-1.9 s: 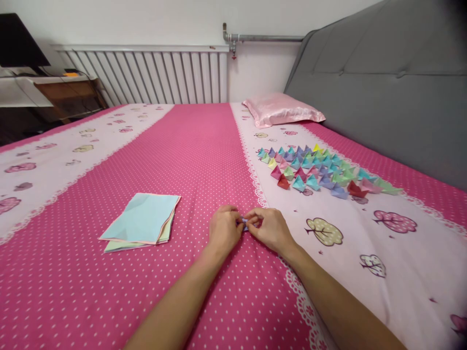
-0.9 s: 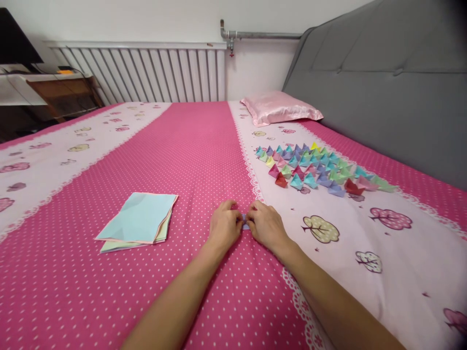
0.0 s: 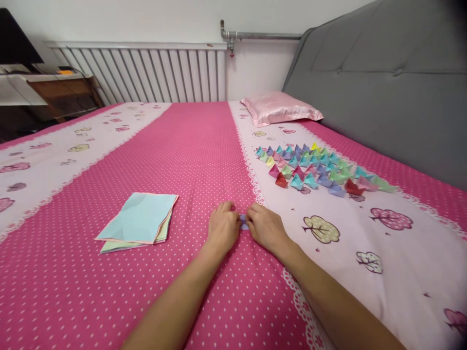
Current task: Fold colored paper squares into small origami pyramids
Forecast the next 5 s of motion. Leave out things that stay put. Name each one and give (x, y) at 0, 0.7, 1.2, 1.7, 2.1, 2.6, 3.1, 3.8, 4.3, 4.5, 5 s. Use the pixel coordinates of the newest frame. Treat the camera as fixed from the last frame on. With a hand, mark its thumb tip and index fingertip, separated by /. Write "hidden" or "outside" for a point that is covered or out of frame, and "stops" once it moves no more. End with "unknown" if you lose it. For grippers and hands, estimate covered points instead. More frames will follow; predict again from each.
small purple origami piece: (244, 223) (244, 220) (265, 188) (340, 189) (339, 191) (347, 197) stops
left hand: (239, 219)/(240, 223) (225, 204)/(225, 198) (228, 205)/(228, 199) (219, 227)/(221, 223) (208, 265)/(212, 259) outside/(215, 315) outside/(219, 318) (145, 249)/(145, 228) (157, 244)/(153, 227) (158, 243)/(152, 226) (161, 245)/(156, 227)
right hand: (249, 219)/(248, 222) (257, 222)/(251, 220) (275, 195)/(268, 193) (342, 193)/(334, 189) (337, 195)/(329, 189) (343, 241)/(347, 227) (362, 283)/(363, 260) (366, 281)/(365, 261) stops

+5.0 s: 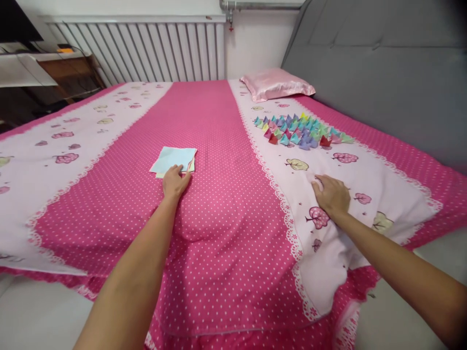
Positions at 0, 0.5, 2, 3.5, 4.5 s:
light blue paper square: (174, 158) (174, 158) (178, 159) (259, 176) (253, 172)
left hand: (188, 173)/(182, 166) (187, 172)/(182, 165) (182, 168)/(183, 168) (265, 183)/(255, 170) (260, 184)/(255, 169)
right hand: (314, 183)/(317, 177) (315, 183)/(317, 176) (314, 183)/(316, 176) (312, 180)/(312, 173) (250, 177)/(247, 169)

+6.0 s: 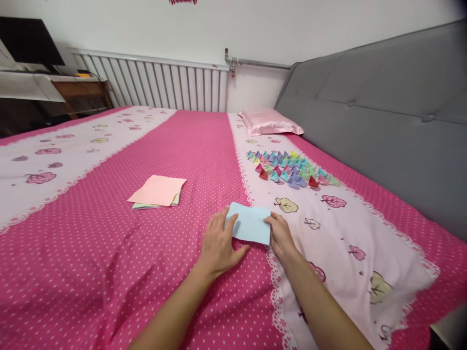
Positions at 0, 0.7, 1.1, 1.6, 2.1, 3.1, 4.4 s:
light blue paper square: (250, 224) (241, 227) (245, 227) (242, 224) (237, 217) (241, 226) (247, 221)
left hand: (246, 244)/(238, 216) (224, 230)/(228, 234) (239, 222)/(244, 212) (252, 238)/(246, 217) (248, 239)/(245, 214) (221, 225)/(220, 211) (239, 236)/(239, 222)
right hand: (263, 219)/(265, 212) (255, 224)/(260, 210) (253, 222)/(261, 206) (251, 213)/(256, 194) (231, 224)/(230, 211) (262, 215)/(261, 200) (255, 231)/(253, 221)

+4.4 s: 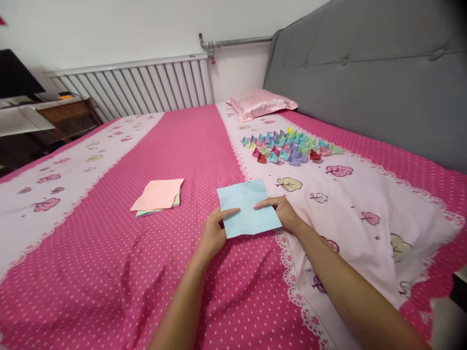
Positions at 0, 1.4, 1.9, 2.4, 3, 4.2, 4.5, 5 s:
light blue paper square: (248, 208) (239, 204) (238, 200) (225, 213) (235, 233) (240, 210) (245, 221) (245, 223)
left hand: (242, 224)/(240, 210) (231, 213)/(213, 201) (232, 210)/(230, 202) (217, 208)/(219, 204) (233, 218)/(237, 217) (240, 219)/(246, 216) (247, 226)/(253, 227) (241, 218)/(243, 224)
right hand: (257, 216)/(254, 207) (253, 207)/(260, 192) (250, 215)/(249, 201) (241, 234)/(237, 215) (241, 232)/(235, 229) (242, 220)/(241, 222) (245, 219)/(247, 201) (247, 217)/(247, 213)

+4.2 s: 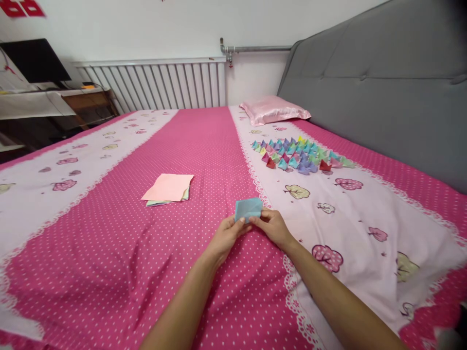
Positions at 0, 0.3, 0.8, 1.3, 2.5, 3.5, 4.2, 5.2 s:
light blue paper square: (249, 209) (253, 221) (253, 222) (256, 225) (252, 212) (241, 211) (235, 206) (246, 211)
left hand: (249, 217)/(254, 215) (255, 224)/(260, 227) (250, 216)/(250, 222) (249, 215)/(248, 229) (256, 226)/(254, 224) (241, 211)/(244, 209) (234, 210)/(243, 207) (254, 222)/(251, 218)
right hand: (250, 218)/(248, 221) (253, 218)/(255, 201) (255, 216)/(255, 213) (258, 209)/(260, 217) (260, 208)/(263, 194) (258, 218)/(249, 219) (251, 220)/(249, 218) (252, 218)/(252, 220)

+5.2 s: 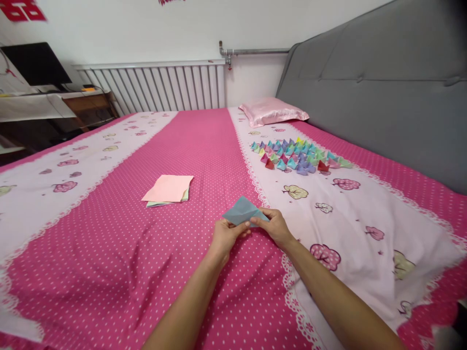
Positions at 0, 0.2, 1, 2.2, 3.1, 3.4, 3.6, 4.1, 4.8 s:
light blue paper square: (244, 211) (245, 211) (237, 205) (240, 206) (242, 207) (245, 208) (247, 208) (246, 210) (247, 214)
left hand: (253, 222)/(249, 218) (254, 222)/(251, 221) (244, 216)/(242, 218) (228, 205)/(234, 196) (244, 216)/(243, 205) (249, 219)/(247, 209) (250, 218)/(246, 205) (252, 222)/(250, 223) (254, 226)/(250, 234)
right hand: (251, 218)/(251, 220) (252, 216)/(254, 223) (252, 215)/(251, 211) (251, 219)/(257, 193) (250, 219)/(246, 217) (253, 216)/(255, 221) (253, 217)/(262, 211) (256, 213)/(259, 207) (253, 216)/(257, 221)

